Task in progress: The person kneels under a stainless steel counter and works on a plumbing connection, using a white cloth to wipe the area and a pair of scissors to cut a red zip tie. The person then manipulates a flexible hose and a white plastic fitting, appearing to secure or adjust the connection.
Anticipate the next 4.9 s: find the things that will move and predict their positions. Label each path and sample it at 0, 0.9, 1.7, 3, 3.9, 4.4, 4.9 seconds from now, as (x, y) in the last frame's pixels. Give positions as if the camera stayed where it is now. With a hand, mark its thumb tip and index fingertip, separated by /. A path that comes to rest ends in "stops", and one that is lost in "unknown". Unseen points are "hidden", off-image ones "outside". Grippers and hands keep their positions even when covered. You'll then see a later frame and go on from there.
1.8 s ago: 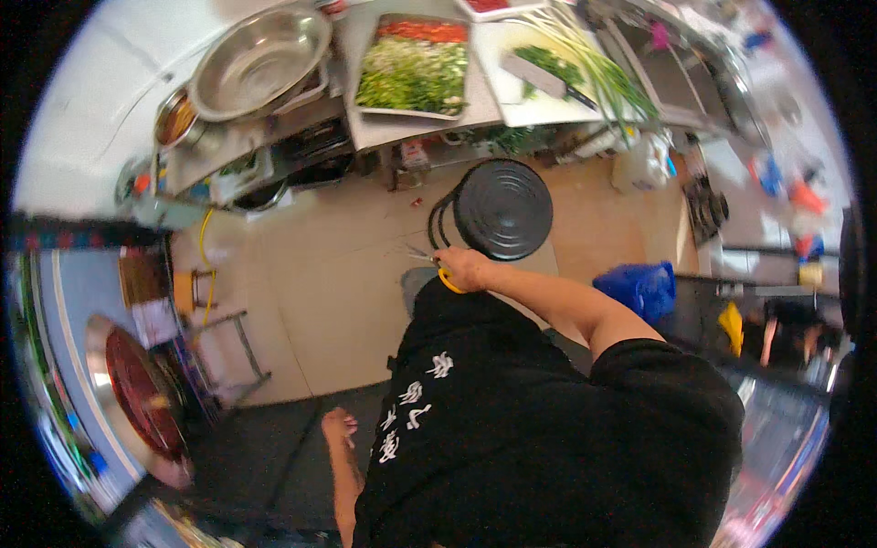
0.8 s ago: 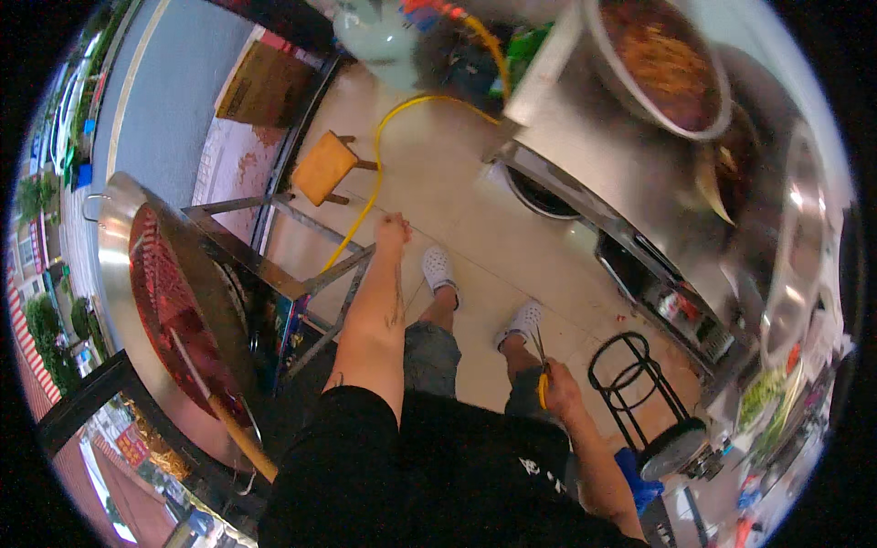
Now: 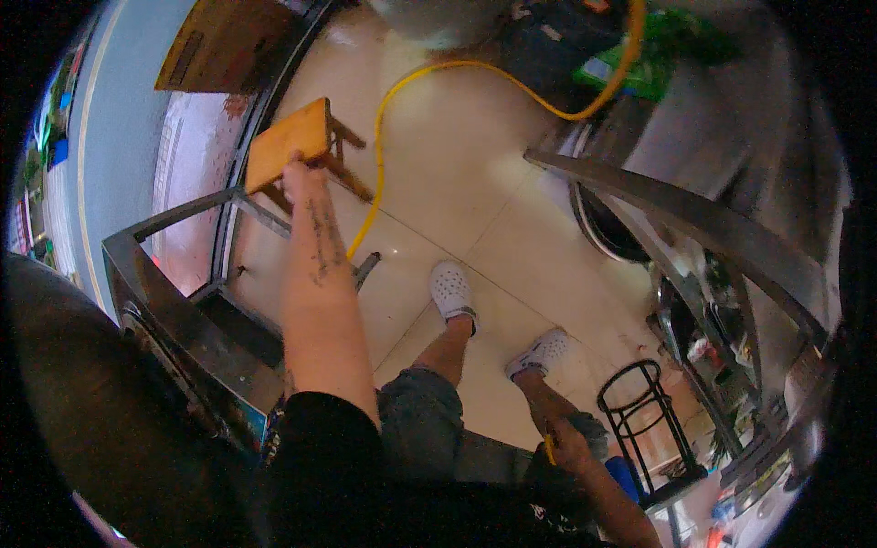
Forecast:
yellow-handled scissors: (550, 444) (617, 529) outside (615, 535) (710, 522) (676, 516) (701, 501)
small wooden stool: (290, 145) (548, 374) (645, 532) (683, 529) (714, 513) (722, 506) (724, 497)
left hand: (308, 151)/(308, 150) (534, 407)/(525, 375) (651, 538)/(657, 531) (690, 529)/(694, 524) (721, 513)/(723, 507) (728, 504)/(730, 500) (727, 497)/(730, 492)
right hand: (547, 443)/(550, 417) (617, 534)/(625, 521) outside (617, 537)/(609, 535) (708, 523)/(709, 522) (678, 517)/(675, 516) (701, 502)/(701, 501)

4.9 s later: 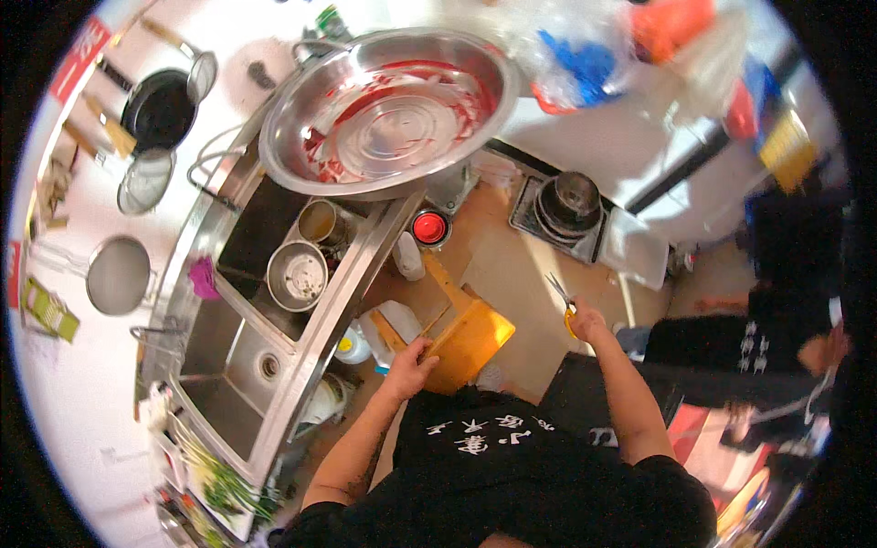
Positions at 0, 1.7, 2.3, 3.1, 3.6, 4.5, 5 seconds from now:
yellow-handled scissors: (569, 308) (455, 262) (422, 309) (417, 271) (384, 247) (360, 228) (353, 228)
small wooden stool: (463, 342) (489, 311) hidden hidden hidden (468, 322) (468, 322)
left hand: (436, 359)/(429, 346) (493, 308)/(486, 306) (486, 293)/(484, 293) (428, 291)/(424, 293) (421, 294)/(420, 299) (444, 305)/(439, 309) (443, 312)/(440, 316)
right hand: (568, 315)/(575, 302) (459, 262)/(444, 264) (426, 305)/(416, 312) (420, 273)/(408, 271) (388, 251)/(385, 245) (358, 234)/(360, 229) (356, 233)/(357, 228)

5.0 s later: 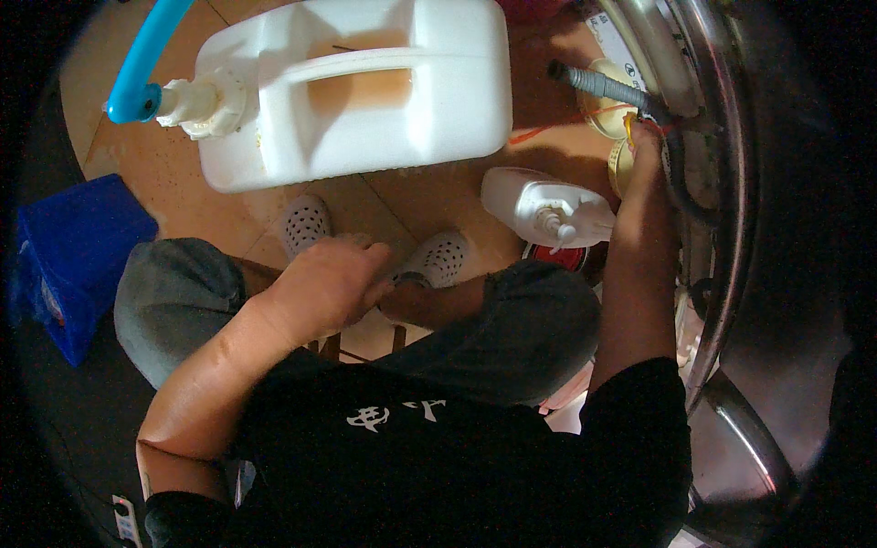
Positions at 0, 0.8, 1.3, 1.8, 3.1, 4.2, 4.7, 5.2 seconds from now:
yellow-handled scissors: (630, 126) (604, 140) (591, 131) (593, 134) (535, 284) (406, 198) (345, 98) (360, 122)
red plastic tie strip: (652, 126) (652, 126) (652, 126) (652, 126) (514, 126) (409, 184) (419, 189) (430, 195)
left hand: (384, 290)/(374, 269) (374, 285)/(366, 259) (374, 277)/(364, 251) (375, 280)/(369, 249) (447, 195)/(447, 195) (401, 258)/(400, 261) (407, 269)/(409, 261) (417, 292)/(416, 295)
right hand: (619, 123)/(624, 130) (605, 137)/(612, 141) (591, 129)/(599, 130) (592, 130)/(602, 132) (536, 298)/(545, 260) (407, 204)/(428, 170) (344, 114)/(358, 84) (551, 105)/(569, 88)

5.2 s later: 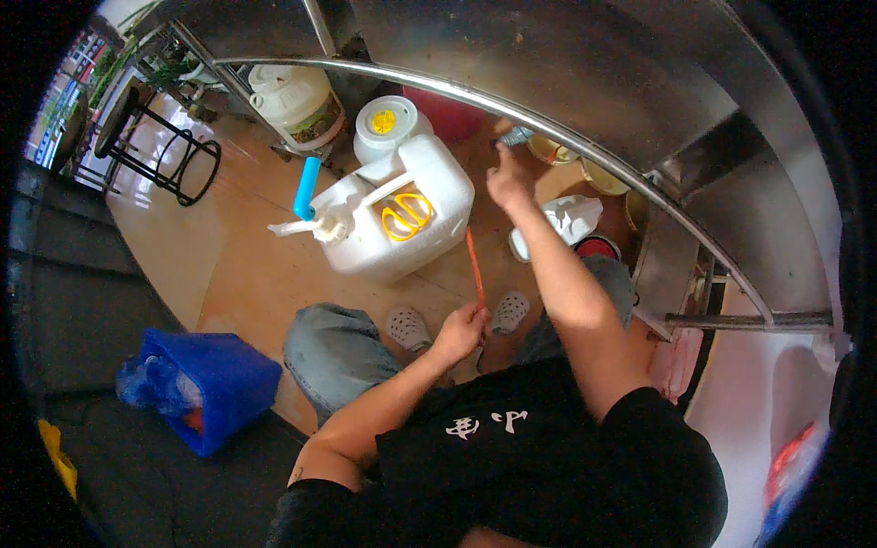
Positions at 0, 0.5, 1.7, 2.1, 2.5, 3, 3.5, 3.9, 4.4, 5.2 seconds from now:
red plastic tie strip: (476, 269) (484, 295) (511, 150) (495, 165) (522, 160) (507, 158) (547, 226) (588, 206) (572, 235) (538, 230)
grey corrugated drain hose: (515, 136) (509, 146) (541, 157) (542, 162) (542, 155) (538, 163) (523, 167) (532, 160) (532, 165) (538, 172)
left hand: (485, 311)/(488, 319) (488, 311)/(489, 322) (543, 171)/(523, 169) (544, 178)/(529, 178) (543, 175)/(528, 166) (540, 165)/(535, 159) (528, 160)/(526, 158) (525, 151)/(526, 158) (520, 162)/(525, 166) (525, 172)/(536, 177)
right hand: (492, 165)/(496, 150) (513, 131)/(521, 134) (529, 155)/(533, 161) (534, 157)/(539, 161) (533, 156)/(533, 162) (545, 167)/(536, 170) (567, 199)/(568, 197) (613, 206)/(615, 210) (544, 180)/(543, 188) (544, 179)/(537, 183)

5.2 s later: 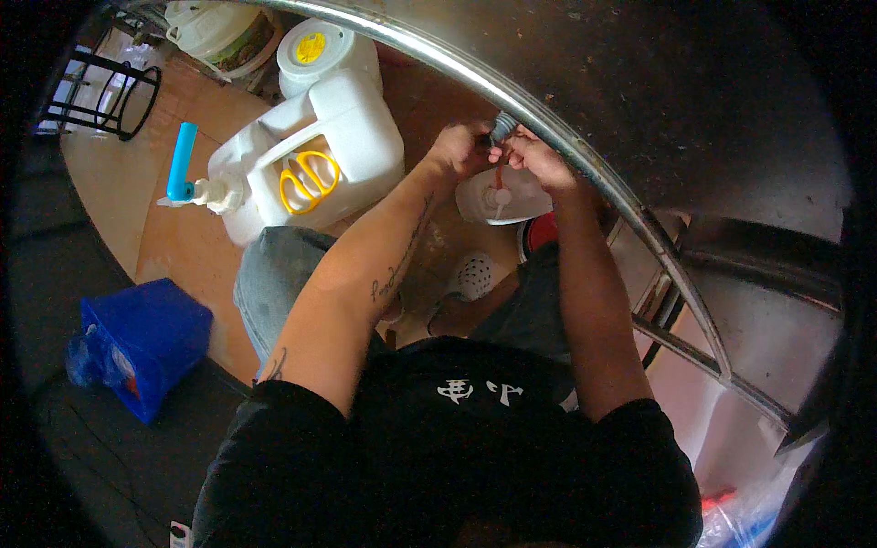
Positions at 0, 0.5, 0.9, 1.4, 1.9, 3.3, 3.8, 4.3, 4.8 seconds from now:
red plastic tie strip: (499, 175) (497, 176) (500, 176) (498, 175) (499, 176) (480, 122) (461, 114) (458, 113) (471, 126)
left hand: (486, 123)/(499, 131) (489, 128)/(498, 132) (494, 127)/(505, 136) (499, 129)/(512, 139) (500, 130)/(513, 137) (495, 130)/(496, 128) (498, 126)/(495, 123) (497, 138)/(496, 131) (495, 136)/(497, 134)
right hand: (510, 136)/(500, 139) (508, 142)/(501, 139) (517, 139)/(508, 136) (521, 134)/(514, 130) (518, 141)/(511, 140) (531, 158)/(531, 157) (484, 99)/(482, 92) (473, 99)/(472, 92) (507, 97)/(502, 85)

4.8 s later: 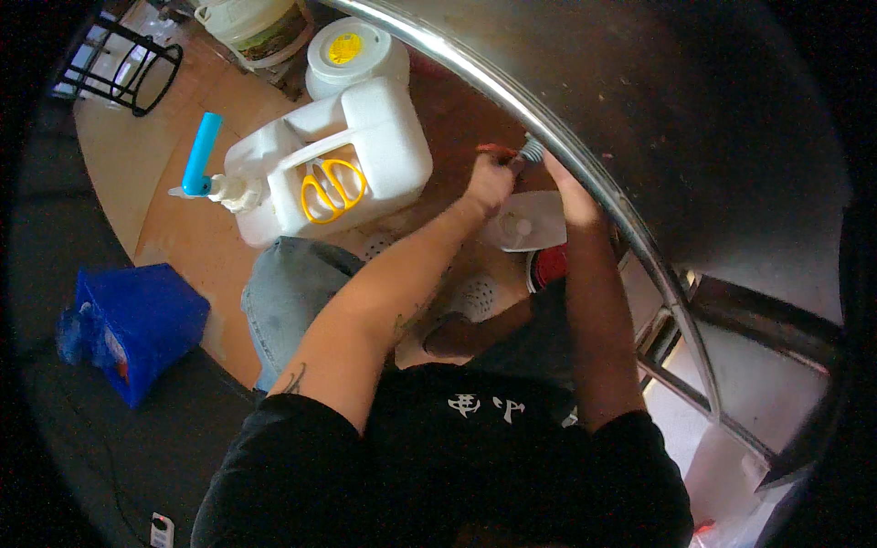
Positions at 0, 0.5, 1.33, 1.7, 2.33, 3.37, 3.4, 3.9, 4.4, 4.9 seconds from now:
red plastic tie strip: (496, 149) (519, 169) (522, 170) (520, 170) (490, 119) (481, 124) (484, 124) (523, 150) (531, 184) (543, 185)
left hand: (519, 162)/(521, 160) (518, 141)/(527, 151) (518, 143)/(525, 151) (517, 144)/(526, 155) (516, 172)/(518, 158) (512, 146)/(513, 146) (512, 145)/(513, 145) (519, 160)/(513, 157) (517, 181)/(524, 160) (541, 182)/(537, 177)
right hand: (536, 124)/(532, 111) (530, 166)/(523, 157) (530, 165)/(527, 160) (528, 165)/(520, 163) (524, 168)/(516, 174) (522, 157)/(516, 167) (522, 157)/(515, 167) (523, 175)/(517, 169) (516, 167)/(510, 166) (530, 164)/(522, 162)

